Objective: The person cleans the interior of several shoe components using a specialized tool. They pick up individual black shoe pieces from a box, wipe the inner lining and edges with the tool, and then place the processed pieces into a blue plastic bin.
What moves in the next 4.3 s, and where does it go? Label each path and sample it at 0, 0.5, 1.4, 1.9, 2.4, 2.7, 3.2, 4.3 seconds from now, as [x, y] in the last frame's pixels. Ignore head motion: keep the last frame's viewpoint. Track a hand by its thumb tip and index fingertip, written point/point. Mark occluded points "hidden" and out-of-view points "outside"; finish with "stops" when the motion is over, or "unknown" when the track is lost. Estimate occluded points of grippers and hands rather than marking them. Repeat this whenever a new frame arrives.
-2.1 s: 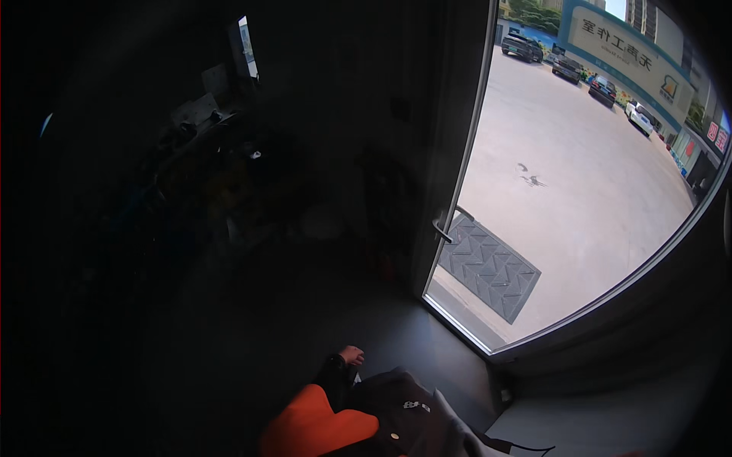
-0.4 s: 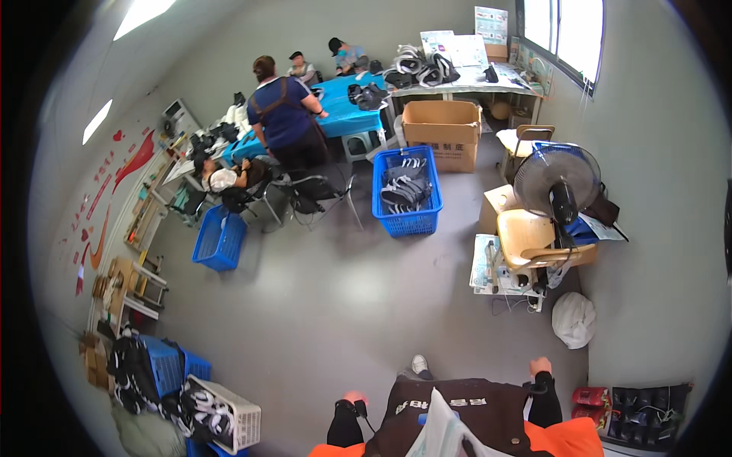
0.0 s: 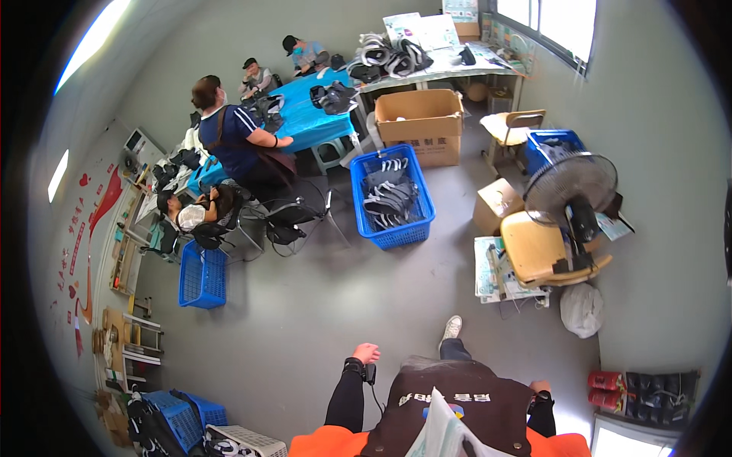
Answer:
left hand: [377, 345]/[378, 348] [362, 292]/[363, 296] [456, 197]/[452, 200] [463, 187]/[458, 189] [455, 154]/[450, 156] [433, 131]/[428, 133] [431, 137]/[430, 142] unknown
right hand: [530, 385]/[530, 388] [502, 302]/[502, 309] [484, 189]/[484, 191] [499, 174]/[499, 176] [503, 149]/[503, 151] [494, 121]/[492, 124] [482, 123]/[483, 128] [493, 95]/[497, 101]

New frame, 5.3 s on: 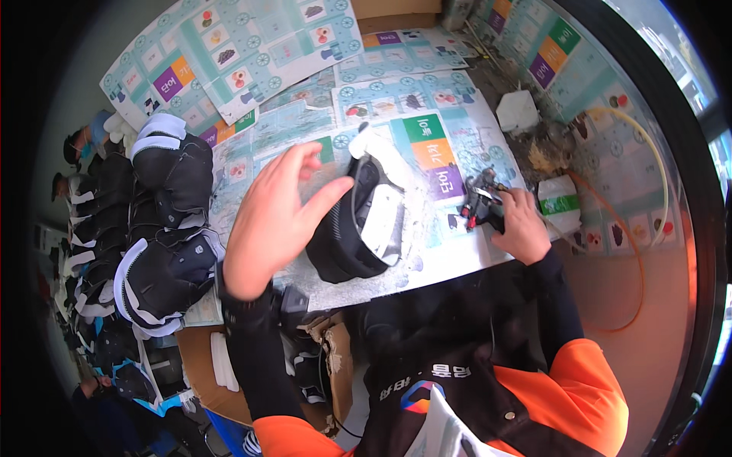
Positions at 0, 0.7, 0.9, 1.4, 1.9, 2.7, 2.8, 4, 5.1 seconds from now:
black shoe upper with pale lining: [357, 217] [402, 221] [396, 207] [378, 196] [384, 192] [386, 185] [386, 184] [404, 225] [393, 215]
black and red spray gun with hoses: [483, 200] [469, 230] [454, 236] [434, 236] [413, 221] [432, 222] [430, 225] [427, 243] [414, 222]
left hand: [340, 185]/[316, 149] [380, 189]/[379, 178] [355, 185]/[353, 167] [357, 174]/[341, 158] [373, 162]/[350, 138] [381, 146]/[356, 148] [380, 147]/[356, 148] [371, 222]/[369, 177] [364, 221]/[350, 209]
right hand: [501, 231]/[503, 194] [487, 261]/[478, 251] [476, 266]/[465, 252] [452, 261]/[446, 251] [427, 243]/[427, 239] [449, 238]/[447, 232] [447, 242]/[445, 237] [447, 264]/[442, 258] [435, 239]/[431, 237]

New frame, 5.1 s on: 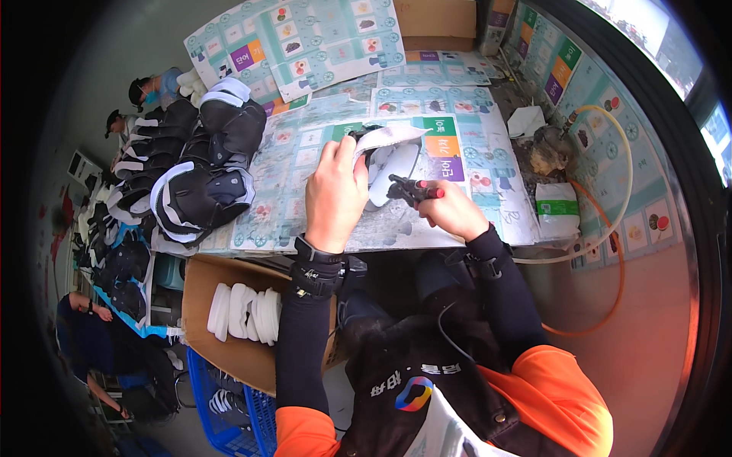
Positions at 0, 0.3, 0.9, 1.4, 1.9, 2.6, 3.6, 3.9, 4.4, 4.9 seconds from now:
black shoe upper with pale lining: [387, 162] [387, 163] [387, 161] [387, 162] [372, 169] [347, 182] [340, 208] stops
black and red spray gun with hoses: [413, 191] [419, 187] [429, 188] [418, 203] [429, 199] [415, 203] [397, 211] [389, 225] [414, 207] [397, 242]
left hand: [362, 159]/[353, 147] [362, 159]/[355, 149] [367, 164]/[351, 152] [378, 158]/[353, 148] [345, 124]/[355, 139] [326, 154]/[330, 146] [317, 167]/[315, 170] [319, 171]/[319, 165] [321, 168]/[318, 161] [325, 167]/[320, 158]
right hand: [425, 202]/[424, 205] [428, 205]/[427, 206] [436, 203]/[435, 202] [426, 219]/[424, 218] [437, 217]/[436, 209] [426, 221]/[426, 216] [405, 229]/[406, 229] [401, 243]/[401, 245] [424, 221]/[422, 222] [414, 260]/[408, 258]

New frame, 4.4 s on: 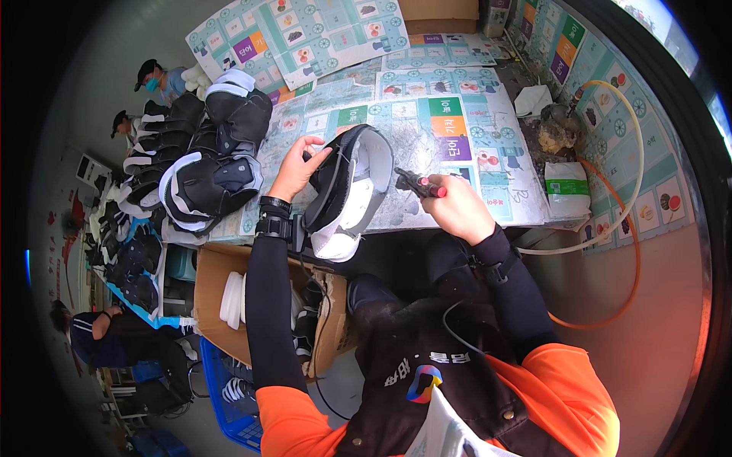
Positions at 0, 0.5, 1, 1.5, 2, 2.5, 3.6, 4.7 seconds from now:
black shoe upper with pale lining: [347, 192] [350, 191] [359, 168] [363, 171] [260, 117] [363, 140] [343, 117] [360, 122]
black and red spray gun with hoses: [419, 185] [403, 221] [496, 170] [496, 171] [489, 173] [444, 176] stops
left hand: [327, 152]/[324, 145] [331, 150]/[325, 142] [377, 139]/[372, 123] [325, 142]/[314, 142] [326, 106]/[326, 102] [413, 124]/[403, 121] [372, 101]/[376, 90] [404, 146]/[403, 128]
right hand: [429, 199]/[428, 201] [420, 239]/[414, 237] [495, 192]/[486, 182] [500, 195]/[489, 184] [495, 198]/[484, 187] [452, 193]/[453, 190] [456, 200]/[452, 192] [451, 189]/[451, 183]

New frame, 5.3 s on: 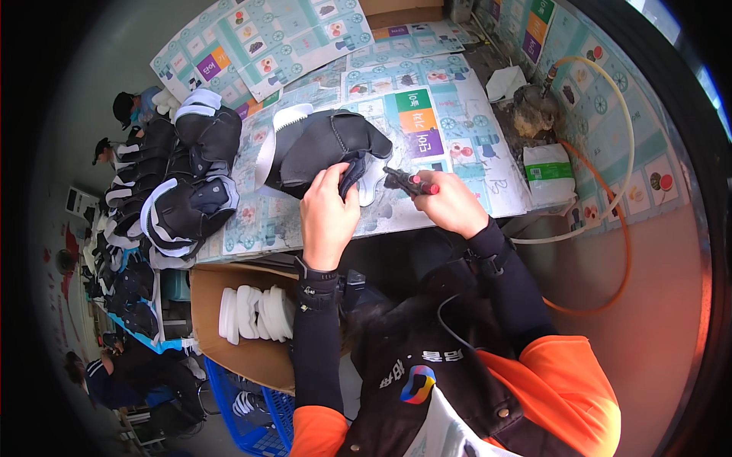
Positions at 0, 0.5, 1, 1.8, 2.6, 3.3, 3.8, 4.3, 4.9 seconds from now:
black shoe upper with pale lining: [324, 152] [326, 166] [319, 169] [306, 173] [360, 201] [302, 217] [316, 160] [331, 156] [331, 156]
black and red spray gun with hoses: [408, 183] [405, 185] [403, 207] [479, 144] [471, 149] [463, 155] [451, 163] [432, 186] [431, 205]
left hand: [349, 185]/[343, 166] [349, 209]/[342, 189] unknown
right hand: [424, 192]/[420, 193] [413, 200]/[415, 195] [418, 219]/[416, 218] [489, 155]/[486, 137] [420, 155]/[403, 161] [465, 175]/[476, 153] [459, 191]/[449, 177] [433, 212]/[431, 206] [441, 225]/[436, 218]

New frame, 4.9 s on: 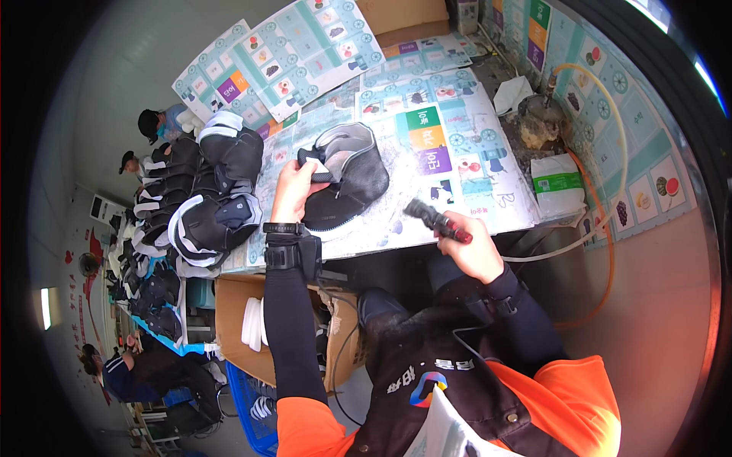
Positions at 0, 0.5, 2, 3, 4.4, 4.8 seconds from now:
black shoe upper with pale lining: [345, 176] [342, 177] [344, 175] [346, 181] [150, 304] [150, 304]
black and red spray gun with hoses: [437, 222] [437, 238] [435, 242] [444, 235] [451, 168] [448, 172]
left hand: [311, 160]/[315, 161] [313, 153]/[312, 143] [318, 153]/[325, 141] [319, 163]/[331, 153] [160, 322]/[160, 316] [242, 297]/[240, 290]
right hand: [446, 240]/[443, 234] [444, 258]/[443, 249] [442, 263]/[440, 253] [450, 259]/[447, 250] [464, 186]/[452, 169] [440, 209]/[430, 195]

